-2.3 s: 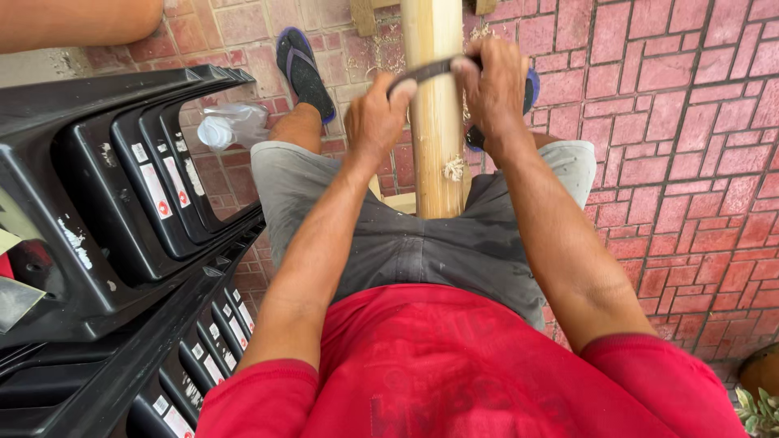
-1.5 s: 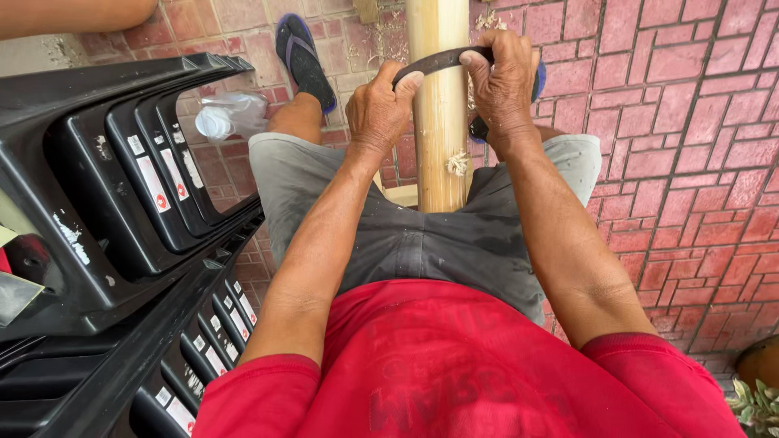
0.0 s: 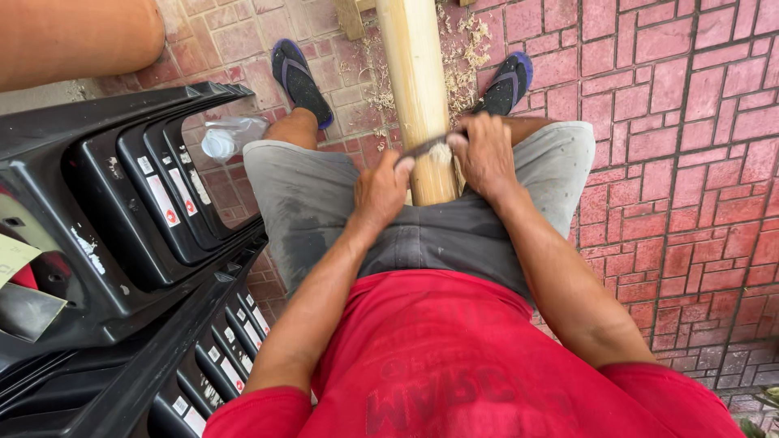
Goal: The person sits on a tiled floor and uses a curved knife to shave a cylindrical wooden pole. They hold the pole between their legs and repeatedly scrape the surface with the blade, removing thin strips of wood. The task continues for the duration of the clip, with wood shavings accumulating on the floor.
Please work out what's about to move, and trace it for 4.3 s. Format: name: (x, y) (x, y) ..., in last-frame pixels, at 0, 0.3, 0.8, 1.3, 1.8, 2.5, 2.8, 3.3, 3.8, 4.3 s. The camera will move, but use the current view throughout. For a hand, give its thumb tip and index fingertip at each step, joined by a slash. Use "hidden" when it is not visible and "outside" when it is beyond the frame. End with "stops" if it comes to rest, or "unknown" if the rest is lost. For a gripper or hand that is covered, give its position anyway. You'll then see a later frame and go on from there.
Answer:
curved dark-bladed knife: (427, 146) (430, 124) (436, 167) (430, 144) (427, 145) (421, 94) (425, 138) (431, 123) (424, 137) (410, 29)
pale cylindrical wooden pole: (417, 92) (417, 92) (417, 92) (417, 92) (417, 92) (417, 92) (417, 92) (417, 92) (417, 92) outside
left hand: (408, 154)/(398, 151) (410, 153)/(398, 151) (422, 167)/(410, 165) (414, 163)/(404, 161) (409, 150)/(398, 152) (405, 124)/(394, 126) (409, 150)/(398, 153) (397, 149)/(393, 158) (392, 154)/(383, 156) (373, 44)/(364, 58)
right hand: (448, 130)/(459, 119) (451, 125)/(460, 115) (454, 145)/(461, 133) (452, 144)/(460, 134) (446, 132)/(461, 121) (447, 102)/(462, 94) (446, 131)/(461, 119) (428, 175)/(434, 162) (465, 148)/(490, 121) (408, 124)/(441, 77)

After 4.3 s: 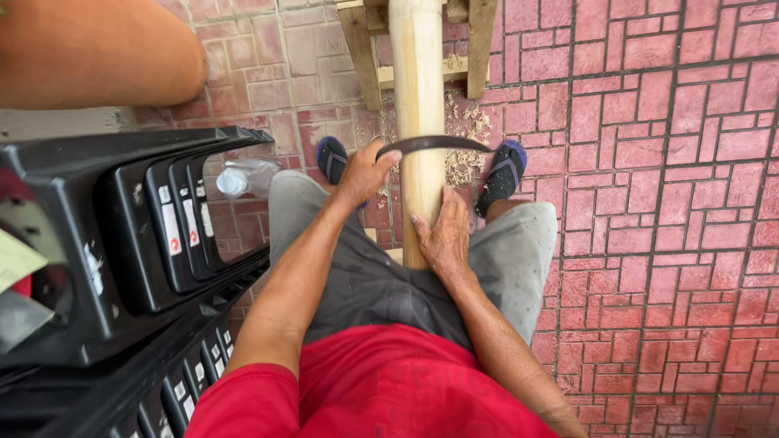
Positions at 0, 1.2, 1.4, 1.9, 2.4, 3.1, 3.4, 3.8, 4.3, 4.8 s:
curved dark-bladed knife: (428, 142) (333, 127) (333, 126) (337, 106) (336, 97) (333, 99) (337, 101) (373, 117) (401, 54) (401, 45)
pale cylindrical wooden pole: (420, 122) (387, 120) (402, 116) (437, 102) (405, 101) (432, 122) (432, 124) (411, 132) stops
left hand: (394, 151)/(384, 158) (333, 161)/(342, 170) (334, 158)/(344, 166) (338, 143)/(347, 150) (337, 129)/(346, 139) (334, 134)/(346, 144) (333, 138)/(348, 146) (362, 146)/(369, 156) (381, 59)/(366, 71) (379, 32)/(363, 40)
right hand: (416, 220)/(451, 186) (405, 92)/(453, 26) (409, 88)/(459, 25) outside/(486, 4) (409, 54)/(469, 2) (419, 88)/(463, 47) (416, 81)/(459, 46) (435, 74)/(456, 47) (431, 37)/(442, 32) (435, 25)/(446, 27)

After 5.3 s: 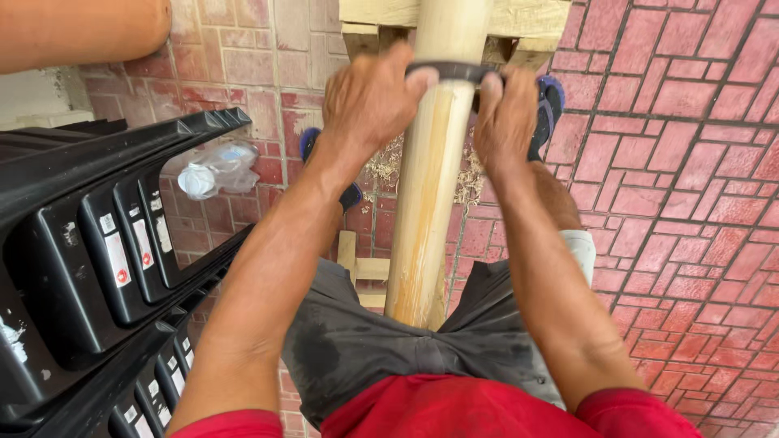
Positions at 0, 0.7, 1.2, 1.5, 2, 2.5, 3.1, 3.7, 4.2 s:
curved dark-bladed knife: (453, 71) (436, 67) (422, 87) (434, 79) (434, 111) (437, 176) (428, 278) (429, 252) (443, 71)
left hand: (433, 66)/(407, 61) (412, 76)/(398, 77) (404, 85)/(394, 88) (413, 92)/(397, 91) (416, 123)/(399, 120) (418, 191)/(401, 190) (410, 288)/(394, 281) (411, 260)/(395, 254) (423, 78)/(406, 68)
right hand: (489, 69)/(498, 64) (481, 61)/(496, 64) (467, 64)/(482, 56) (478, 73)/(485, 68) (470, 109)/(479, 106) (465, 177)/(478, 178) (454, 274)/(465, 272) (455, 251)/(467, 245) unknown

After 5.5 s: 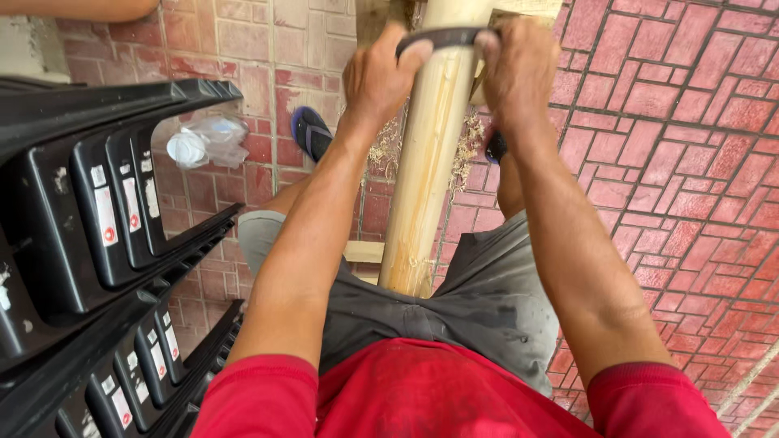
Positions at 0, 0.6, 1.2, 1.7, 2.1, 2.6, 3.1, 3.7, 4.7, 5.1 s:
curved dark-bladed knife: (448, 36) (444, 70) (443, 124) (427, 269) (433, 222) (454, 39) (453, 37) (450, 69) (453, 42) (436, 157)
left hand: (427, 34)/(411, 29) (423, 66)/(404, 69) (421, 131)/(401, 131) (410, 278)/(393, 273) (412, 230)/(397, 226) (433, 42)/(417, 39) (428, 52)/(410, 48) (424, 79)/(412, 74) (431, 54)/(416, 47) (416, 153)/(400, 153)
right hand: (481, 32)/(496, 29) (474, 58)/(488, 58) (470, 126)/(484, 126) (454, 270)/(465, 267) (460, 225)/(472, 221) (494, 28)/(505, 20) (486, 41)/(496, 37) (481, 70)/(495, 65) (490, 53)/(498, 39) (469, 151)/(483, 147)

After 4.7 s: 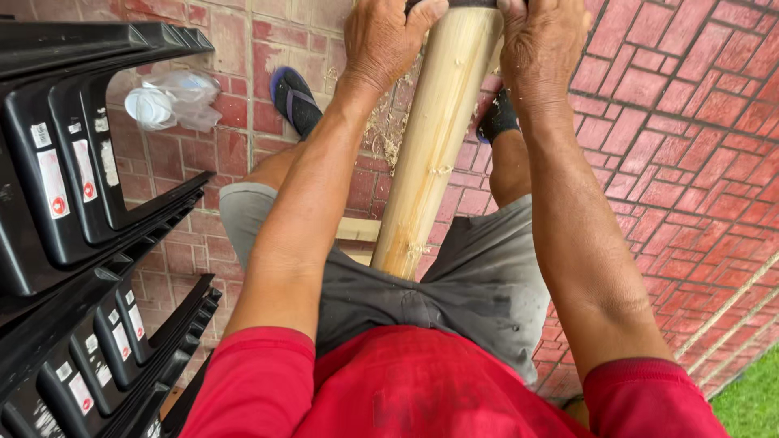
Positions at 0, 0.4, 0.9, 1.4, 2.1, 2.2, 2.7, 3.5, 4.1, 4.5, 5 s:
curved dark-bladed knife: (464, 2) (436, 129) (471, 8) (462, 14) outside (457, 6) (444, 76) outside outside (458, 32) (466, 3)
left hand: (439, 14)/(423, 4) (415, 124)/(398, 123) (445, 9)/outside (442, 2)/outside (435, 14)/(414, 11) (433, 15)/(409, 16) (429, 65)/(404, 68) (447, 3)/(420, 7) (440, 21)/(418, 24) (441, 15)/(415, 20) (438, 13)/(418, 17)
right hand: (503, 18)/(512, 3) (470, 125)/(485, 123) (511, 3)/outside (503, 2)/outside (496, 10)/(507, 4) (493, 9)/(508, 4) (478, 61)/(496, 58) (502, 3)/(518, 0) (503, 21)/(518, 21) (499, 14)/(513, 21) (497, 9)/(518, 19)

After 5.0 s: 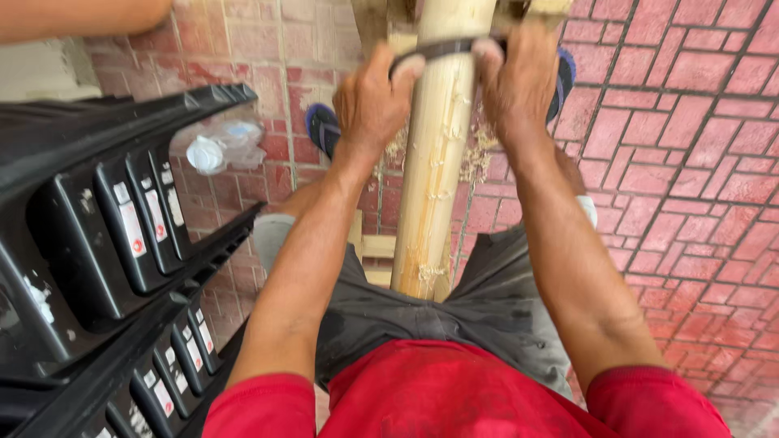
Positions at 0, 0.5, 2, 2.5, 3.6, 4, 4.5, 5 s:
curved dark-bladed knife: (444, 47) (454, 18) (451, 43) (449, 75) (452, 47) (439, 134) (427, 225) (444, 93)
left hand: (416, 61)/(400, 66) (429, 50)/(403, 55) (424, 68)/(404, 66) (424, 92)/(402, 97) (423, 62)/(403, 60) (418, 148)/(396, 154) (410, 235)/(390, 238) (416, 107)/(399, 111)
right hand: (475, 48)/(500, 52) (485, 45)/(499, 38) (474, 59)/(492, 41) (477, 74)/(498, 64) (476, 47)/(495, 45) (466, 139)/(487, 136) (453, 226)/(471, 221) (476, 95)/(500, 93)

